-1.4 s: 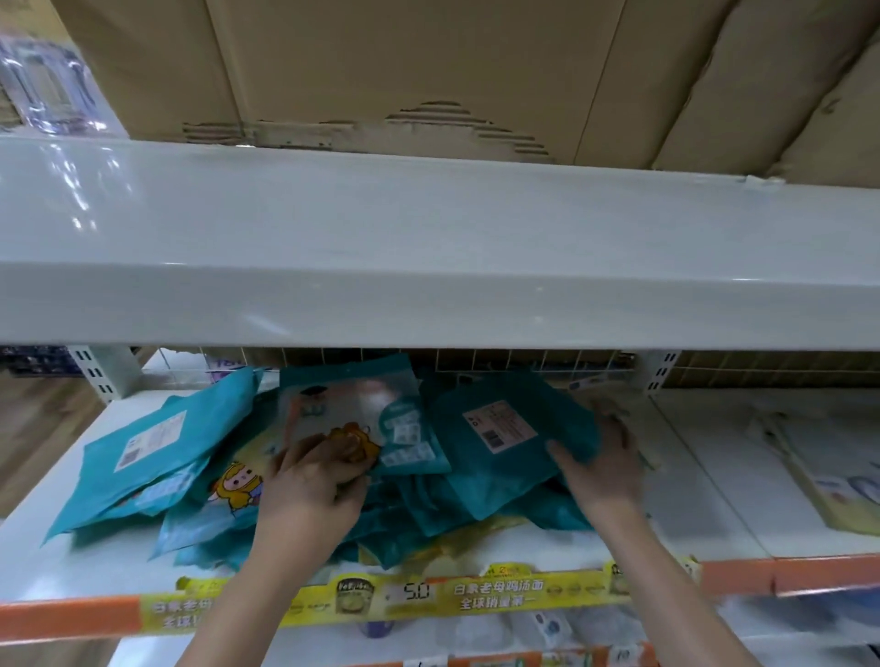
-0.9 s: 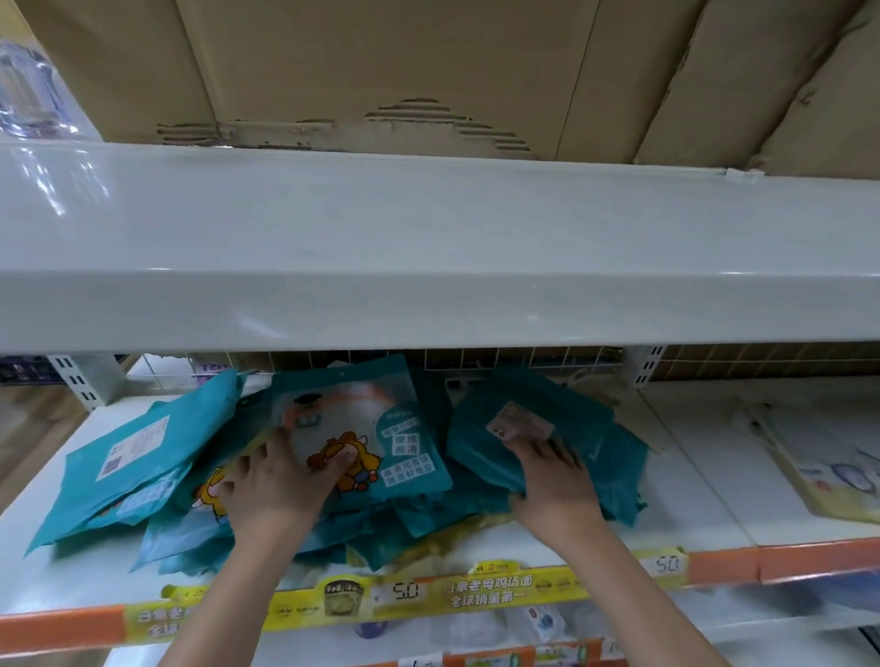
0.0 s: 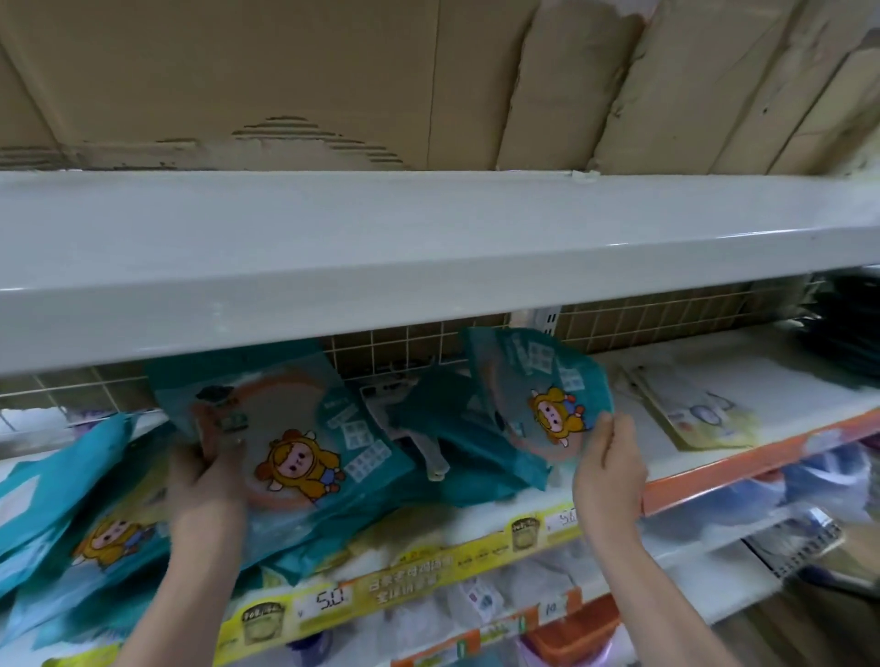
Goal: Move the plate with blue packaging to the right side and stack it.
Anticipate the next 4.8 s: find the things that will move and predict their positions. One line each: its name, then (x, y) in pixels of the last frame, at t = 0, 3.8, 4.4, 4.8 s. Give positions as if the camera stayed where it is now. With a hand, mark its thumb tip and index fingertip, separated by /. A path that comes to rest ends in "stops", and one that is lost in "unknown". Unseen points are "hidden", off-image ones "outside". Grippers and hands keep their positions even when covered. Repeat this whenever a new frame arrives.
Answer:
teal packet with orange-rimmed round plate: (275, 437) (769, 375) (785, 376) (786, 376)
teal cartoon plate packet: (539, 392) outside outside outside
left hand: (243, 434)/(224, 427) (795, 361)/(790, 363) (774, 385)/(747, 363) (788, 381)/(790, 389)
right hand: (608, 416)/(591, 437) outside outside (870, 383)/(862, 382)

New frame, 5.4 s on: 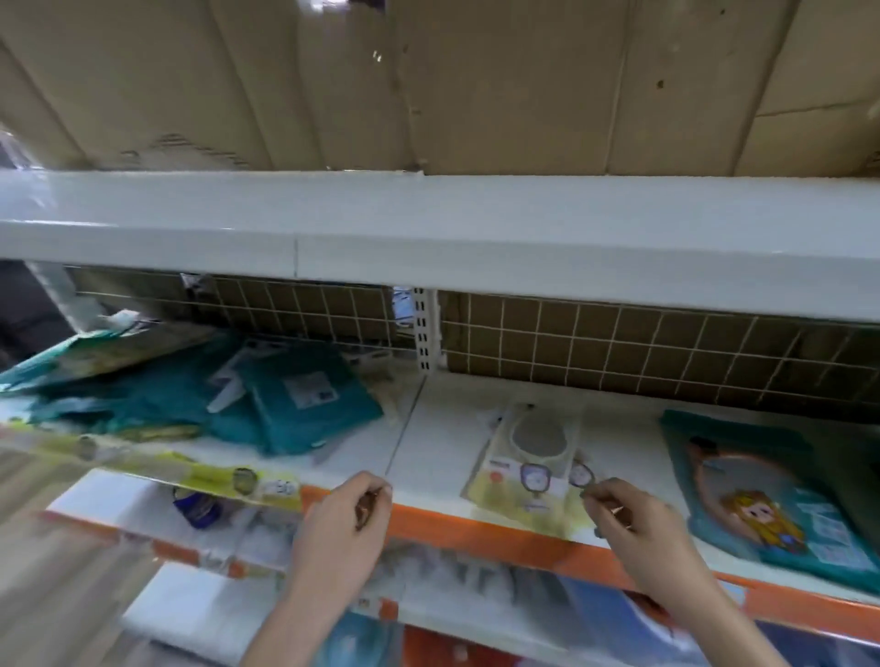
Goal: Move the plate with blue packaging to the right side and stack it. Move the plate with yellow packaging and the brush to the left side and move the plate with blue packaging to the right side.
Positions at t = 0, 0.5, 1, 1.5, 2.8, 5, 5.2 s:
teal packet with grey-rimmed round plate: (305, 396) (305, 396) (296, 383) (309, 386) (295, 393) (782, 490) (787, 494)
teal packet with purple-rimmed round plate: (186, 385) (186, 385) (186, 385) (197, 369) (167, 343) hidden (591, 464)
left hand: (386, 496)/(394, 508) (118, 542)/(124, 534) (99, 442)/(102, 442) (202, 401)/(200, 363) (83, 308)/(101, 321) unknown
right hand: (587, 509)/(581, 513) (355, 485)/(347, 490) (276, 402)/(299, 402) (277, 422)/(309, 384) (299, 392)/(315, 380) (852, 509)/outside (849, 525)/(878, 519)

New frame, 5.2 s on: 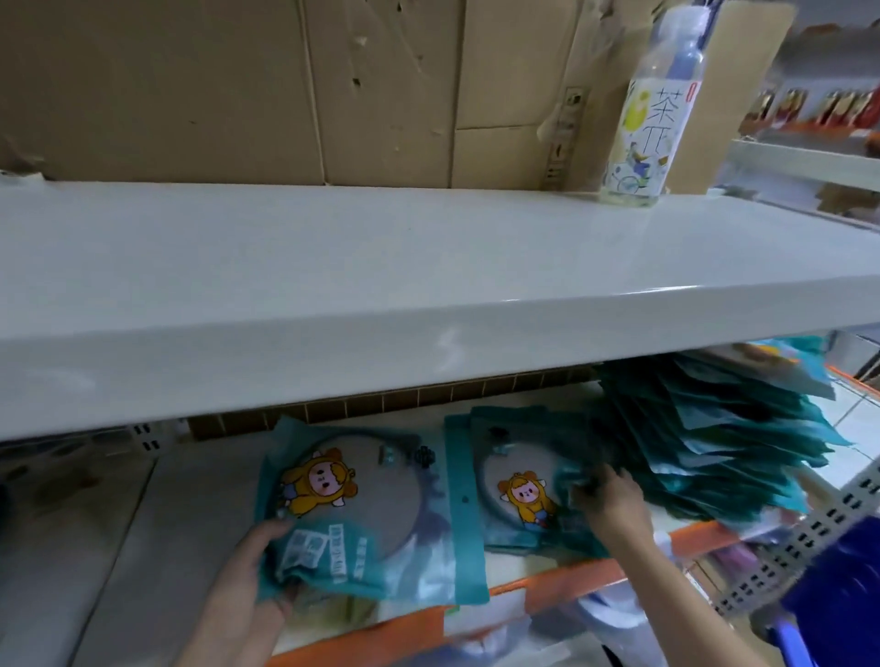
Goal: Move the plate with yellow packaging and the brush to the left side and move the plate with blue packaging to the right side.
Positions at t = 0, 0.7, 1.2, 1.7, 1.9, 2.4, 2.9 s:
teal packet with grey-rimmed round plate: (536, 474) (574, 500) stops
teal packet with purple-rimmed round plate: (371, 512) (481, 475) (488, 462) stops
left hand: (295, 518)/(303, 514) (470, 508)/(415, 480) (279, 587)/(292, 587) outside outside outside outside
right hand: (577, 489)/(593, 473) (583, 497)/(581, 476) (467, 493)/(458, 483) (157, 638)/(129, 654) outside (20, 589)/(66, 555) (58, 544)/(81, 522)

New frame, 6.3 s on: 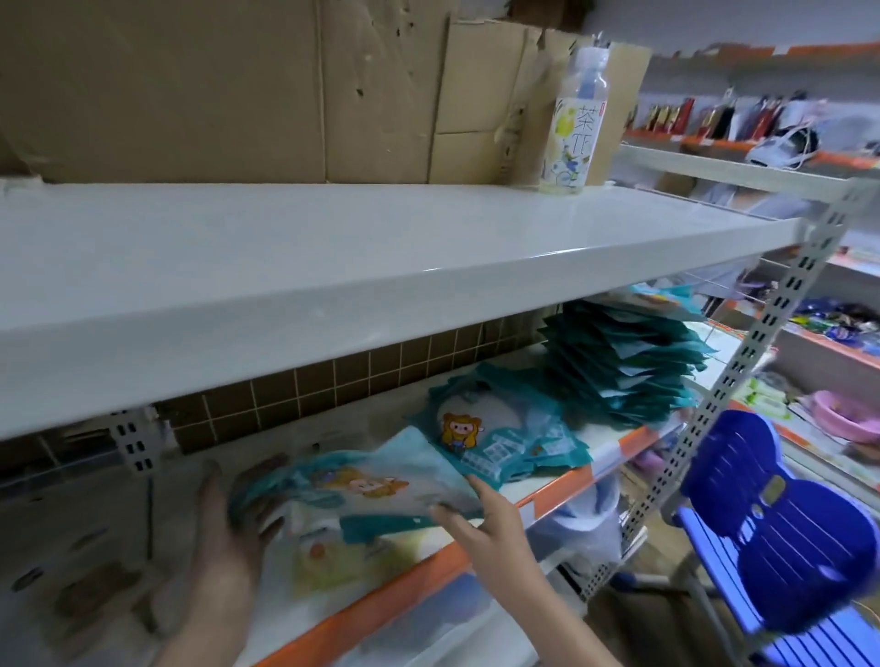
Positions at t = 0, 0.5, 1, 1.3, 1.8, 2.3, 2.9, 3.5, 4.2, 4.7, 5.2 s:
teal packet with pale round plate: (360, 491) (481, 445) (526, 444) (493, 421) (490, 424) (482, 422) stops
left hand: (208, 456)/(269, 457) (429, 435)/(425, 432) (501, 436)/(484, 438) (476, 428)/(469, 426) (478, 441)/(424, 439) (361, 493)/(366, 495) outside outside unknown
right hand: (430, 505)/(438, 483) (529, 434)/(534, 411) (542, 394)/(520, 369) (558, 405)/(545, 389) (540, 434)/(525, 416) (497, 448)/(490, 447) outside (30, 656)/(26, 664) outside outside outside

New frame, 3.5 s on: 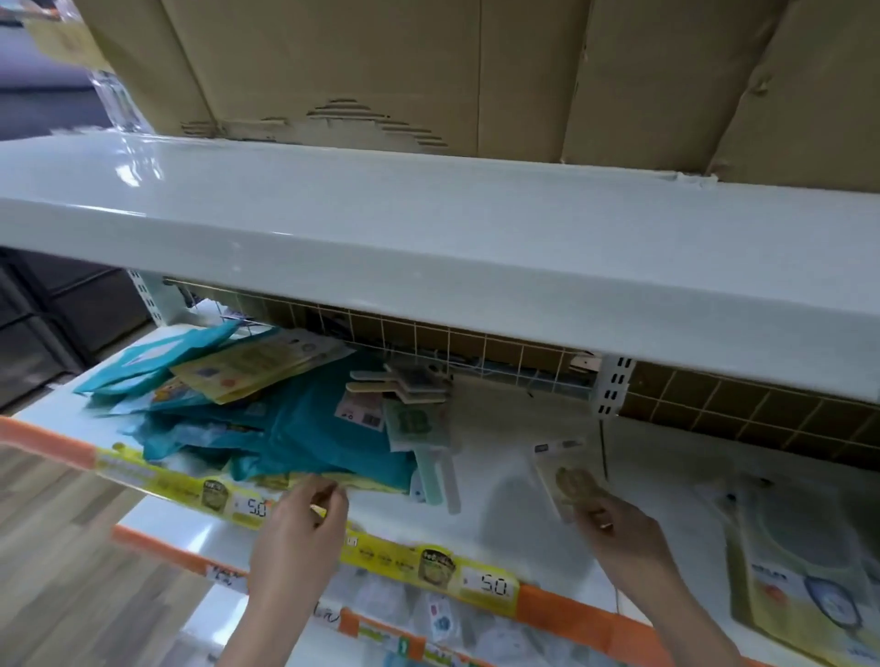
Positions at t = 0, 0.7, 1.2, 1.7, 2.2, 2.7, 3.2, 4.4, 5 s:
yellow packet with oval paddle plate: (259, 363) (267, 350) (266, 354) (284, 355) (435, 430) (551, 482) (508, 472) (804, 559) (804, 568)
green packaged brush: (418, 436) (418, 436) (414, 432) (466, 436) (582, 486) (739, 499) (600, 487) (586, 492) (586, 492)
left hand: (338, 485)/(345, 495) (258, 363)/(240, 338) (255, 366)/(258, 348) (263, 334)/(277, 342) (408, 444)/(416, 439) (531, 502)/(538, 501) (488, 477)/(484, 468) (809, 590)/(773, 555) (674, 532)/(677, 528)
right hand: (575, 507)/(570, 510) (439, 471)/(448, 473) (422, 457)/(437, 462) (476, 479)/(461, 498) (609, 544)/(585, 558) (787, 567)/(779, 574) (637, 523)/(640, 515) outside outside

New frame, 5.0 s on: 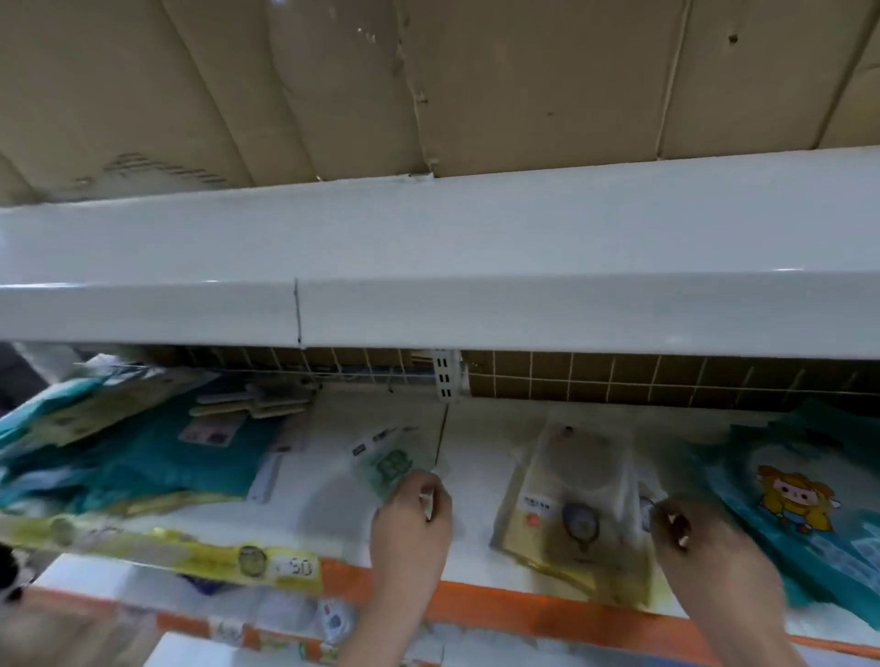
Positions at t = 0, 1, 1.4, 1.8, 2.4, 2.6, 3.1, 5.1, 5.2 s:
yellow packet with round paddle plate: (117, 403) outside (61, 391) (36, 368) (133, 428) (233, 467) (428, 510) hidden (206, 445)
green packaged brush: (392, 465) (380, 461) (333, 465) (303, 459) (403, 474) (490, 480) (635, 501) (378, 454) (358, 464)
left hand: (437, 487)/(444, 483) (102, 426)/(110, 431) (130, 426)/(129, 400) (72, 390)/(78, 394) (160, 440)/(181, 429) (250, 456)/(263, 451) (384, 493)/(387, 486) unknown
right hand: (650, 512)/(651, 522) (387, 514)/(406, 505) (342, 523)/(358, 506) (316, 512)/(323, 487) (430, 532)/(417, 545) (522, 548)/(513, 566) (674, 573)/(676, 599) (411, 492)/(404, 506) (389, 491)/(385, 503)

